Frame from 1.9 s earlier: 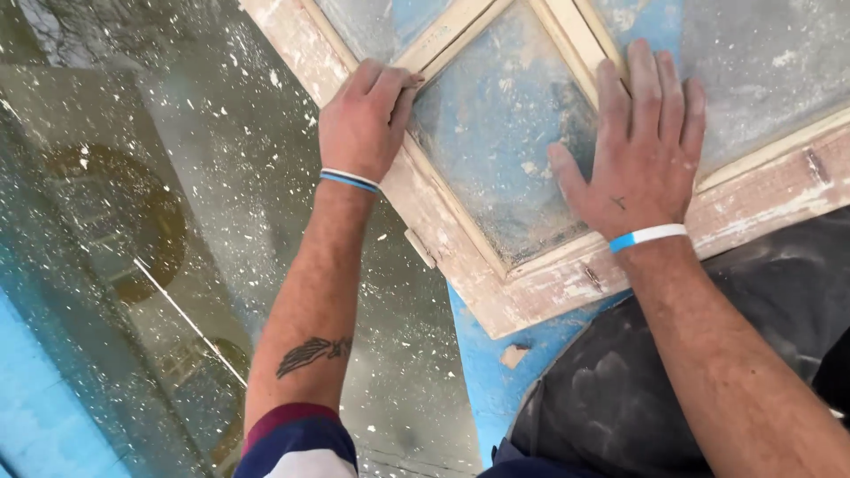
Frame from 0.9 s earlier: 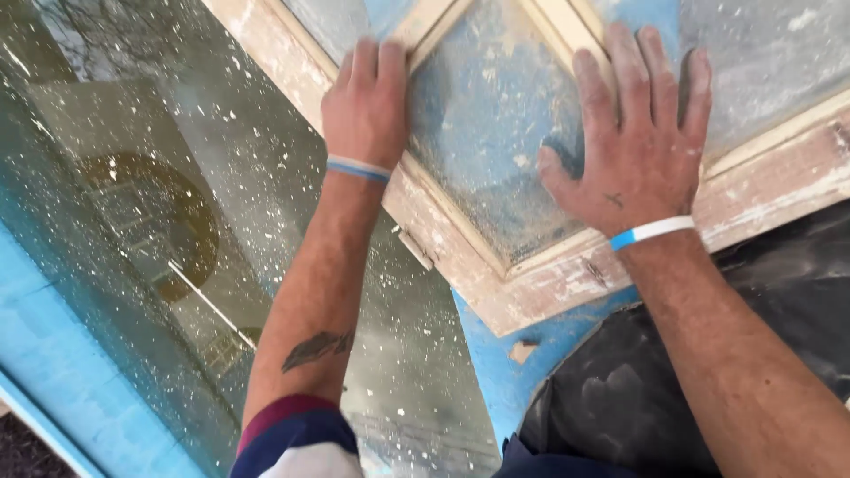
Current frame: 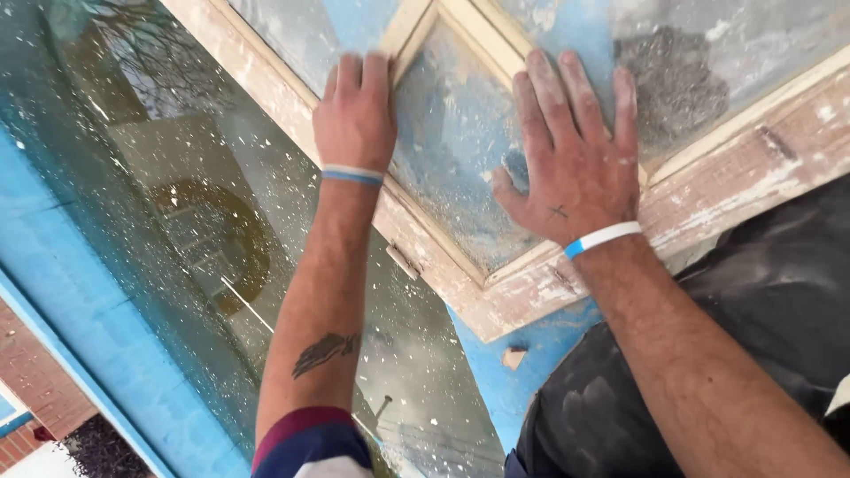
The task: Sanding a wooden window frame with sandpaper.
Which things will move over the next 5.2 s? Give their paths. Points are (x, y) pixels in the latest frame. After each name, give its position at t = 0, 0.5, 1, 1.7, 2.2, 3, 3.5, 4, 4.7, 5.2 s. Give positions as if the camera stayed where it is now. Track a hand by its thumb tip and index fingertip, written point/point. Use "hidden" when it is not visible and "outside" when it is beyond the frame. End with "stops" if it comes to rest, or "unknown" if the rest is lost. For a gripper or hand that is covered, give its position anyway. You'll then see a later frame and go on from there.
left hand: (385, 70)/(376, 79) (367, 114)/(358, 116) (381, 113)/(382, 102) (388, 78)/(391, 74) (385, 107)/(378, 115) (405, 92)/(403, 92) (414, 50)/(410, 57) (399, 60)/(396, 69) (390, 95)/(384, 100) (396, 69)/(388, 70)
right hand: (503, 165)/(526, 73) (504, 170)/(525, 79) (510, 172)/(529, 82) (507, 175)/(529, 86) (507, 180)/(525, 90) (507, 183)/(523, 91) (506, 179)/(522, 85) (503, 174)/(528, 80) (501, 187)/(523, 98) (494, 185)/(512, 100)

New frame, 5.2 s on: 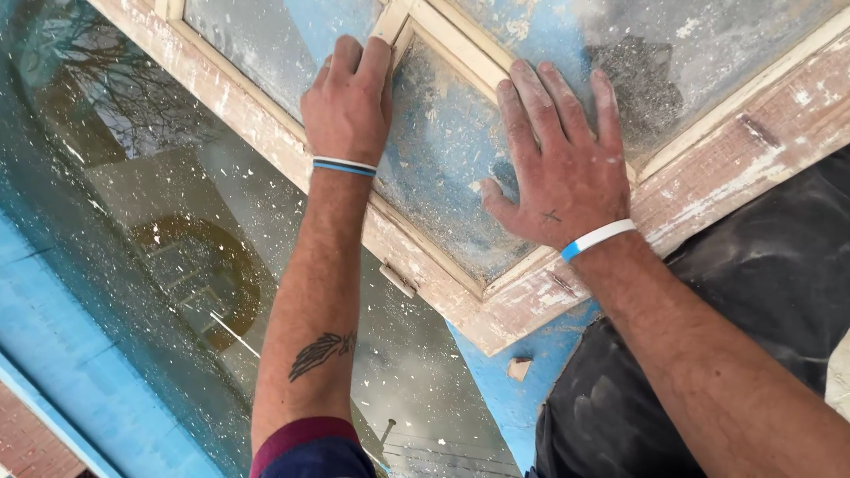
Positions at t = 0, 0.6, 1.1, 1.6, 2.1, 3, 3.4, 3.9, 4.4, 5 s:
small worn sandpaper piece: hidden hidden hidden (321, 150) (335, 128) (328, 119) hidden hidden hidden hidden
left hand: (385, 59)/(377, 60) (372, 90)/(370, 87) (327, 91)/(319, 95) (321, 155)/(317, 154) (338, 134)/(334, 145) (333, 130)/(330, 126) (346, 153)/(331, 126) (409, 122)/(349, 97) (393, 132)/(334, 104) (401, 124)/(340, 104)
right hand: (494, 173)/(509, 82) (500, 173)/(514, 82) (503, 169)/(520, 85) (506, 172)/(520, 90) (502, 171)/(516, 86) (499, 169)/(515, 77) (502, 174)/(518, 81) (503, 174)/(515, 85) (511, 172)/(519, 88) (507, 185)/(512, 101)

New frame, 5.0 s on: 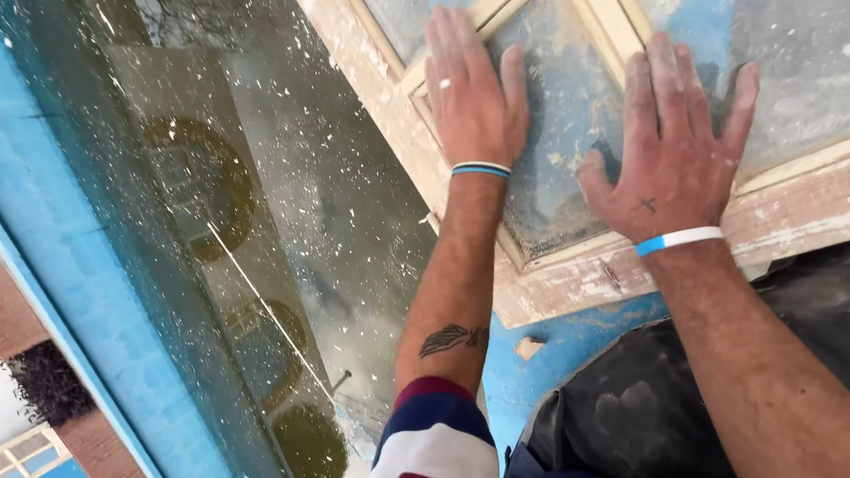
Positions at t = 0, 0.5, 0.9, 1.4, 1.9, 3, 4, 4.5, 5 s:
left hand: (502, 59)/(445, 19) (499, 80)/(450, 40) (548, 39)/(522, 22) (525, 51)/outside (499, 61)/(492, 3) (524, 36)/(516, 8) (549, 17)/outside (508, 36)/outside (468, 79)/(456, 27)
right hand: (599, 147)/(642, 54) (595, 155)/(635, 68) (599, 149)/(638, 60) (591, 149)/(632, 53) (597, 149)/(635, 54) (595, 158)/(635, 65) (599, 162)/(634, 61) (592, 158)/(623, 58) (592, 164)/(627, 65)

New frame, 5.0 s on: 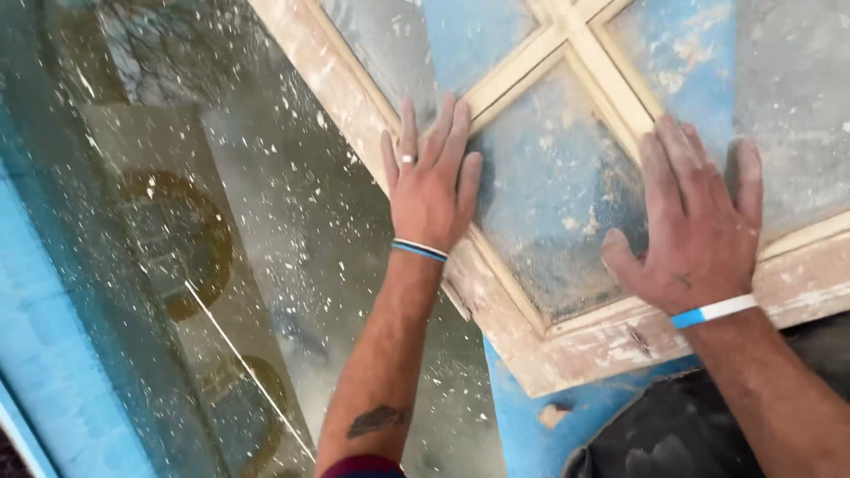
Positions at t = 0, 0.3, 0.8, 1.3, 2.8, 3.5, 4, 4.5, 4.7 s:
left hand: (483, 143)/(469, 94) (486, 143)/(471, 91) (477, 179)/(455, 129) (466, 193)/(444, 142) (510, 146)/(468, 75) (476, 191)/(439, 138) (443, 164)/(449, 125) (554, 250)/(567, 216) outside
right hand: (619, 227)/(650, 133) (625, 225)/(664, 124) (630, 232)/(671, 135) (628, 239)/(665, 141) (606, 227)/(640, 131) (605, 233)/(631, 143) (665, 241)/(700, 138) unknown

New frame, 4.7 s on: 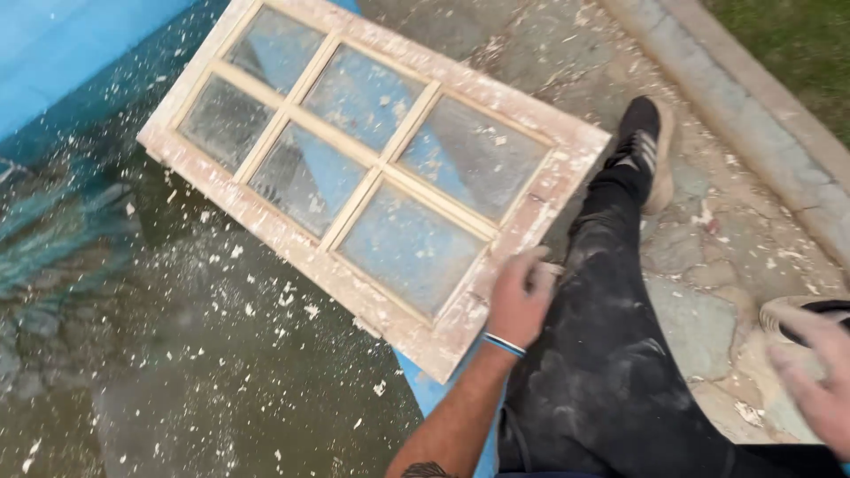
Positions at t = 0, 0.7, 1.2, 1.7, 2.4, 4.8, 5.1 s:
small worn sandpaper piece: (549, 270) outside outside outside outside hidden hidden
tan sandpaper sheet: hidden hidden hidden hidden hidden (670, 171) (638, 267)
left hand: (543, 276)/(540, 265) outside outside outside (849, 447)/(826, 433) (668, 170)/(669, 167) (623, 280)/(630, 240)
right hand: (781, 357)/(775, 312) outside outside outside outside (760, 313)/(757, 297) (662, 276)/(662, 267)

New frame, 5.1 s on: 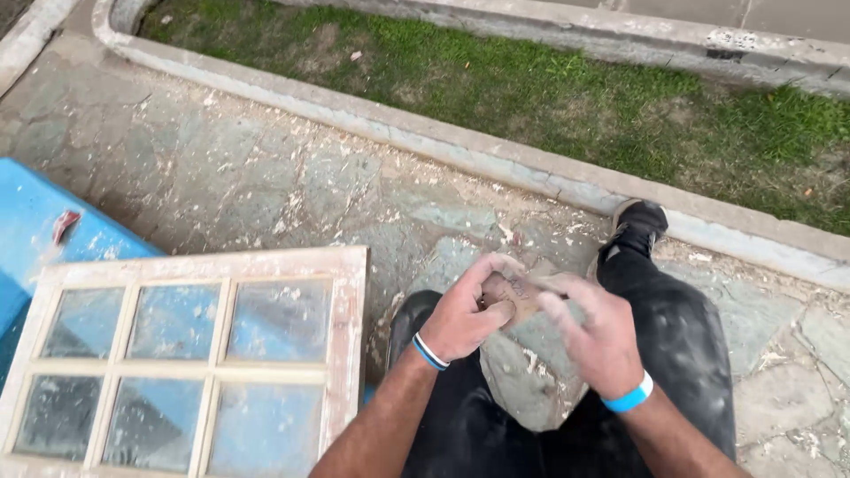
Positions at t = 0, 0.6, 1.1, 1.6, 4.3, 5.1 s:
tan sandpaper sheet: (522, 295) (345, 387) (282, 340) (298, 312) hidden (354, 324)
six-pane wooden window frame: (173, 369) (173, 369) (283, 205) (315, 215) (254, 250) (254, 250)
left hand: (509, 310)/(516, 264) (309, 417)/(315, 401) (307, 335)/(298, 319) (318, 322)/(306, 300) (380, 340)/(369, 305) (368, 348)/(343, 333)
right hand: (544, 304)/(545, 293) (361, 352)/(366, 374) (431, 279)/(469, 275) (451, 267)/(475, 246) (395, 396)/(387, 353) (366, 378)/(359, 334)

